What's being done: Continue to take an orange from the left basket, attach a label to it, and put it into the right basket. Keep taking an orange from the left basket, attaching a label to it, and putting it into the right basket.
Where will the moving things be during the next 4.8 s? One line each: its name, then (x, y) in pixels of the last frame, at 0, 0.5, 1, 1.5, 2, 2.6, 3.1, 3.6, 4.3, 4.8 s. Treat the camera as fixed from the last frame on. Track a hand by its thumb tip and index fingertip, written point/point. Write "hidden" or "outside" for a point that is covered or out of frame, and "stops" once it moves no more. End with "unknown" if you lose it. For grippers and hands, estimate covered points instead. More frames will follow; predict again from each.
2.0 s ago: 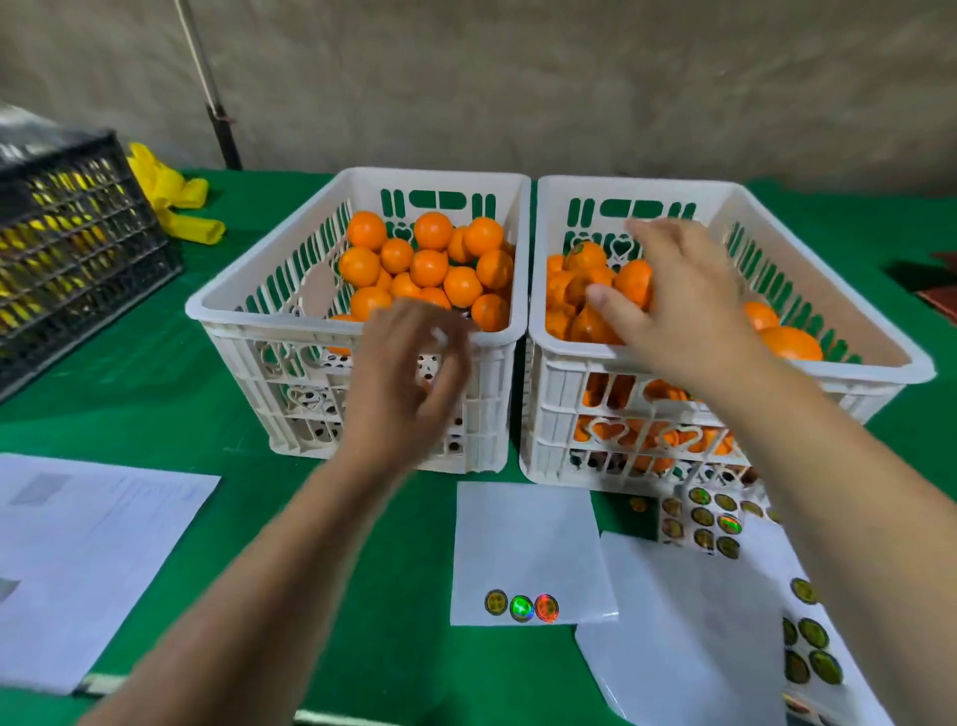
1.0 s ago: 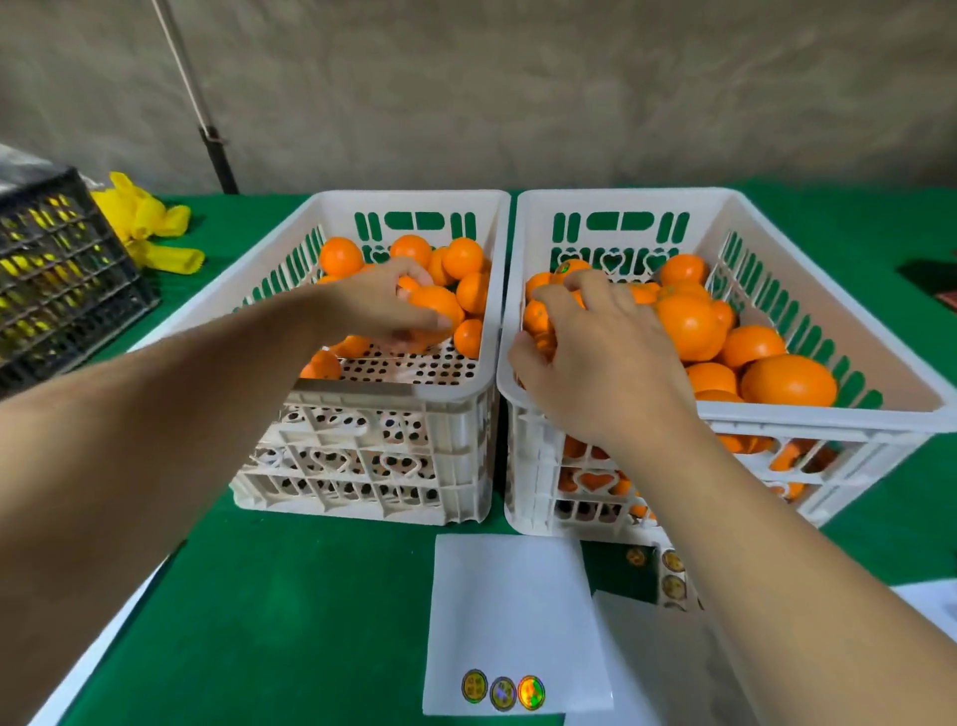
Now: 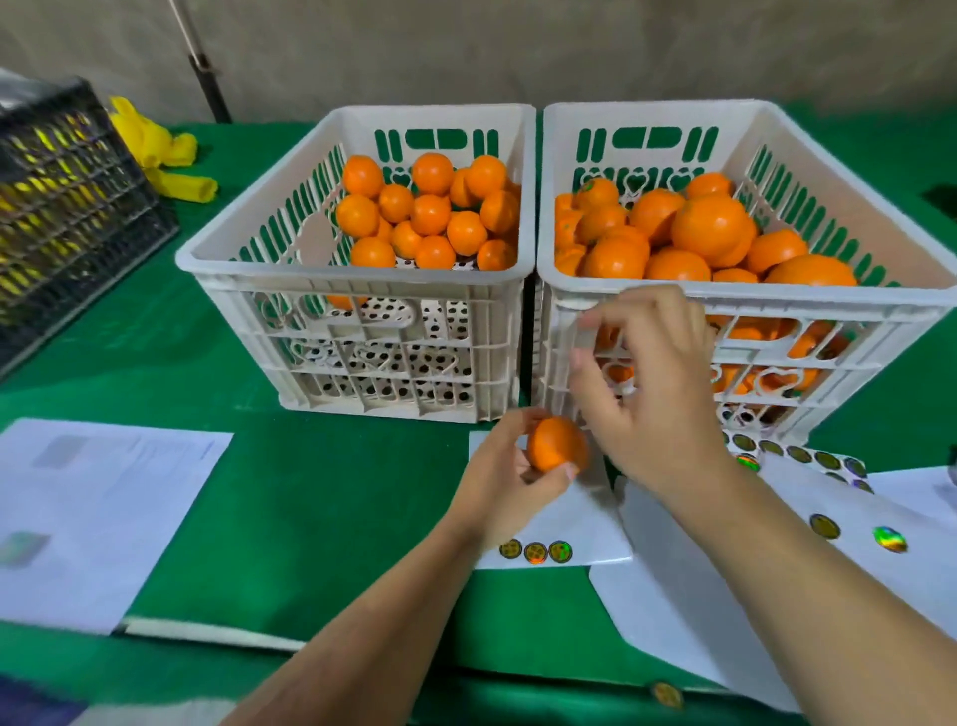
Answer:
small orange: (556, 445) (556, 444) (556, 444) (553, 440) (549, 434) (554, 440) (554, 446) (553, 452) (562, 401) (623, 168)
round holographic sticker: (561, 551) (561, 551) (560, 555) hidden hidden hidden hidden hidden hidden (626, 161)
left hand: (575, 471)/(554, 419) (575, 459)/(550, 412) (575, 460)/(550, 411) (574, 458)/(547, 411) (569, 458)/(548, 412) (574, 467)/(542, 417) (573, 475)/(546, 421) (574, 478)/(536, 422) (577, 475)/(539, 410) (576, 479)/(573, 451)
right hand: (586, 347)/(585, 325) (550, 565)/(539, 528) (550, 559)/(541, 526) (554, 551)/(562, 545) (565, 445)/(563, 444) (567, 402)/(569, 406) (549, 431)/(577, 425) (539, 450)/(546, 429) (530, 429)/(549, 384) (618, 117)/(663, 104)

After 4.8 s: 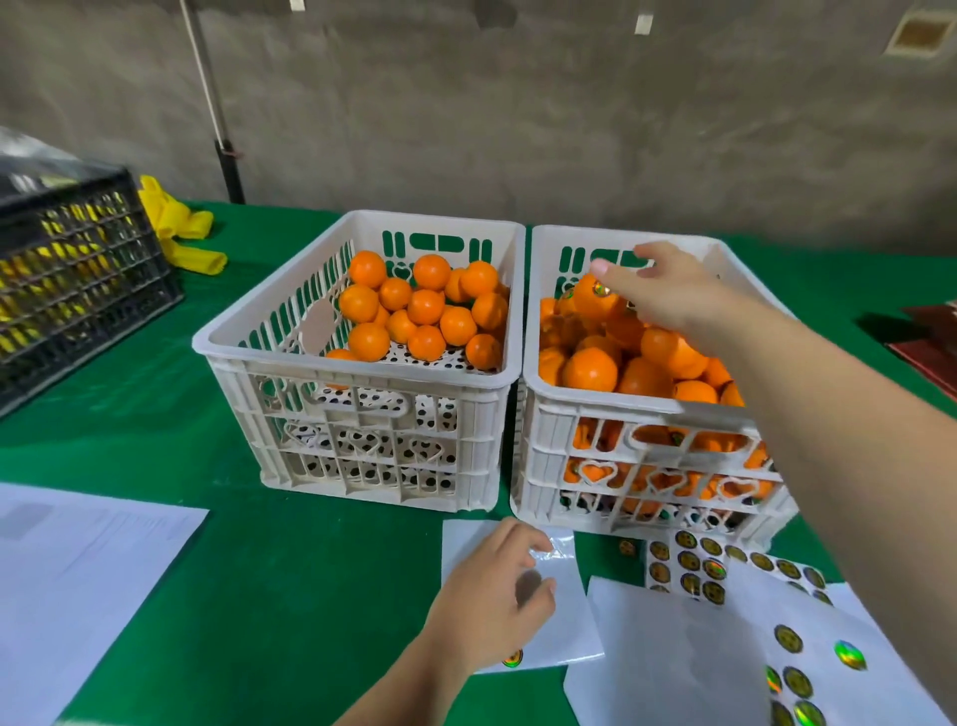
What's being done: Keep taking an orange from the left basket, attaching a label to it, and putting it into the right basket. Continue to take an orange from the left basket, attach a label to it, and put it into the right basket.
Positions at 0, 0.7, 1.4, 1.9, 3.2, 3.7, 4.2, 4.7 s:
small orange: (598, 296) (567, 308) (567, 308) (567, 308) hidden hidden hidden hidden
large orange: (671, 347) (671, 347) (619, 324) (684, 303) hidden hidden hidden hidden
round holographic sticker: (601, 289) (572, 298) (546, 306) hidden hidden hidden hidden hidden
left hand: (552, 579)/(550, 548) (555, 577)/(564, 569) (564, 590)/(577, 558) (565, 617)/(574, 589) (561, 586)/(575, 558) (558, 595)/(570, 580) (575, 559)/(585, 548) (487, 302)/(496, 294)
right hand: (594, 257)/(631, 246) (549, 348)/(556, 332) (598, 340)/(600, 309) (633, 418)/(611, 383) (567, 284)/(593, 231) (511, 353)/(511, 330) (490, 342)/(503, 306) (521, 330)/(535, 293)

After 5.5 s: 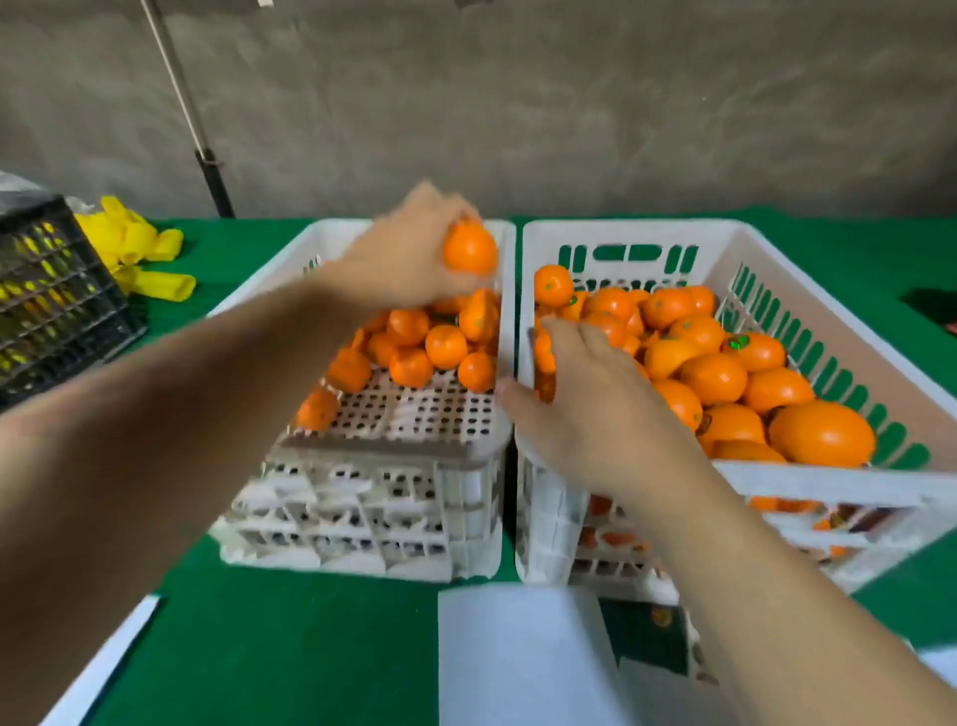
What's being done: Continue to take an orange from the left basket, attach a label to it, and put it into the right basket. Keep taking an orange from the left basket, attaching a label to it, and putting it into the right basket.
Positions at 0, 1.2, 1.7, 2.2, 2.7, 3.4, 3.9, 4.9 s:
small orange: (468, 249) (511, 646) (513, 644) (518, 656) (521, 685) (528, 679) (661, 409) hidden
round holographic sticker: hidden outside outside hidden hidden (529, 643) (702, 367) hidden
left hand: (484, 284)/(474, 226) (531, 680)/(500, 594) (528, 681)/(501, 596) (538, 700)/(515, 610) outside/(530, 625) (546, 723)/(531, 622) (528, 724)/(541, 670) (473, 307)/(480, 287)
right hand: (502, 376)/(537, 323) outside outside (568, 621)/(556, 616) (534, 724)/(513, 632) (541, 725)/(524, 617) (665, 455)/(700, 346) (530, 399)/(546, 348)

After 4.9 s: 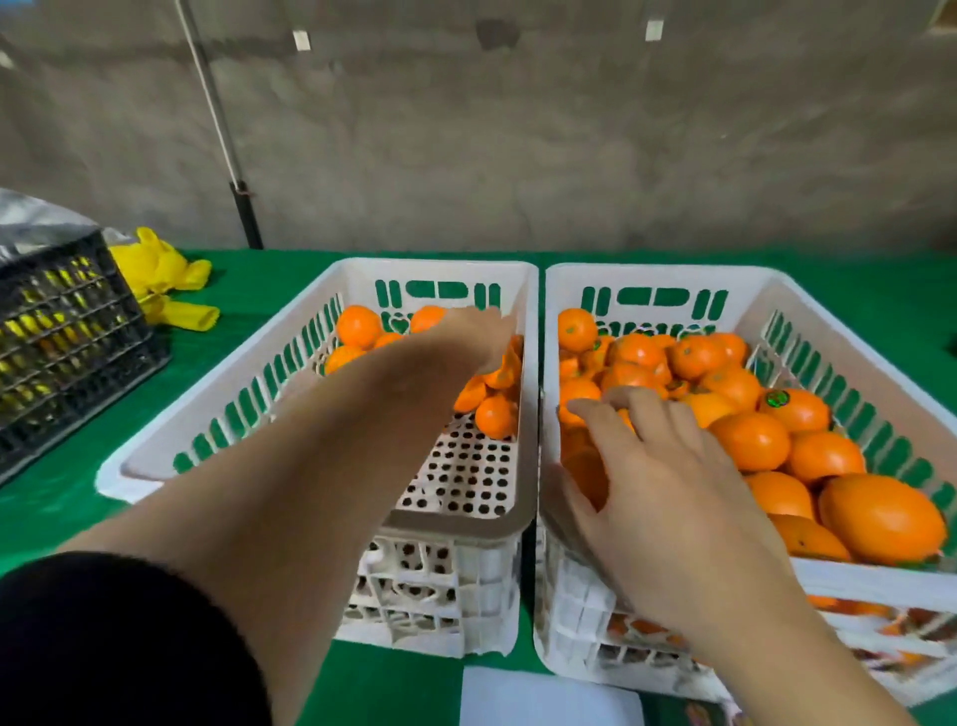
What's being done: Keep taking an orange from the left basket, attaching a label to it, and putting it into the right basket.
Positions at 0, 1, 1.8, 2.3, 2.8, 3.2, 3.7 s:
small orange: (504, 364) (467, 618) (534, 713) (532, 708) (529, 708) (526, 703) outside
left hand: (494, 351)/(501, 330) (495, 695)/(454, 557) outside/(526, 662) outside/(524, 656) outside/(523, 656) outside/(524, 661) outside/(521, 671)
right hand: (558, 469)/(573, 408) (558, 463)/(573, 412) outside outside outside outside outside/(536, 710)

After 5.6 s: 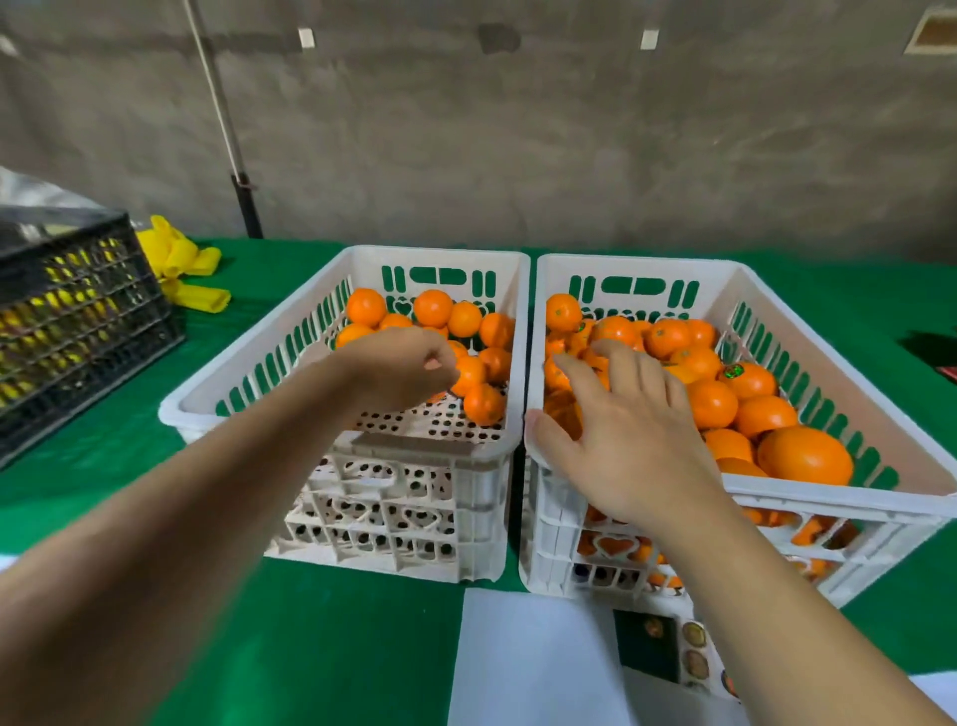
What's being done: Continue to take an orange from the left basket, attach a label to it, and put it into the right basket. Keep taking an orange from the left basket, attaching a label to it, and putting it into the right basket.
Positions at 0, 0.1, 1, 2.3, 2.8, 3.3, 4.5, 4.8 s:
small orange: (483, 404) (483, 404) (492, 377) (512, 618) (499, 629) (494, 633) (563, 701) (483, 634)
left hand: (443, 369)/(432, 384) (450, 385)/(442, 394) (494, 385)/(496, 356) (542, 642)/(510, 586) (531, 658)/(490, 594) (517, 649)/(497, 597) outside/(565, 651) (500, 638)/(499, 596)
right hand: (537, 405)/(561, 352) (538, 407)/(563, 350) (538, 408)/(567, 357) outside/(555, 650) (649, 710)/(703, 645) (620, 657)/(619, 624) (779, 717)/(772, 655) (533, 722)/(557, 614)

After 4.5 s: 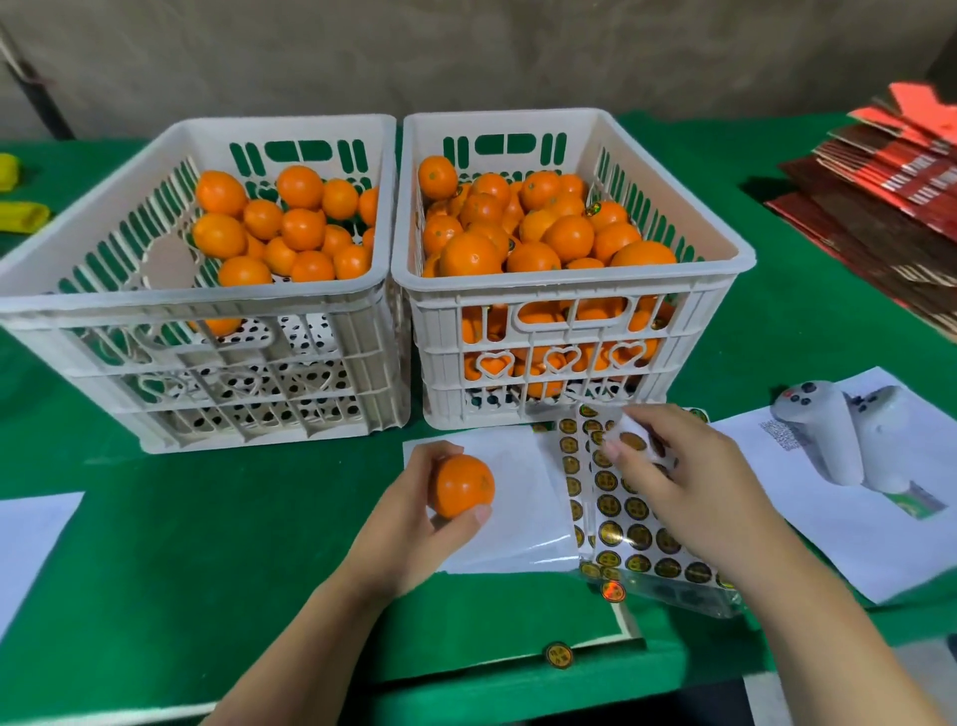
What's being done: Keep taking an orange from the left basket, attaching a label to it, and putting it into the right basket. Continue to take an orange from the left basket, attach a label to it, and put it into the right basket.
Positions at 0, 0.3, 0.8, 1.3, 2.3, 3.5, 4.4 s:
small orange: (461, 486) (380, 445) (413, 483) (418, 485) (424, 494) (543, 194) hidden
white label sheet with a cluster of stickers: (643, 437) (446, 516) (456, 528) (418, 526) stops
round holographic sticker: hidden hidden hidden (516, 450) (422, 474) hidden hidden
left hand: (486, 512)/(460, 452) (393, 440)/(393, 418) (418, 467)/(424, 470) (425, 471)/(426, 472) (468, 518)/(442, 475) (437, 469)/(444, 458) (343, 192)/(349, 212)
right hand: (610, 442)/(611, 410) (436, 504)/(451, 428) (465, 507)/(458, 463) (503, 469)/(504, 456) (439, 485)/(427, 476) (529, 207)/(555, 129) (409, 230)/(431, 192)

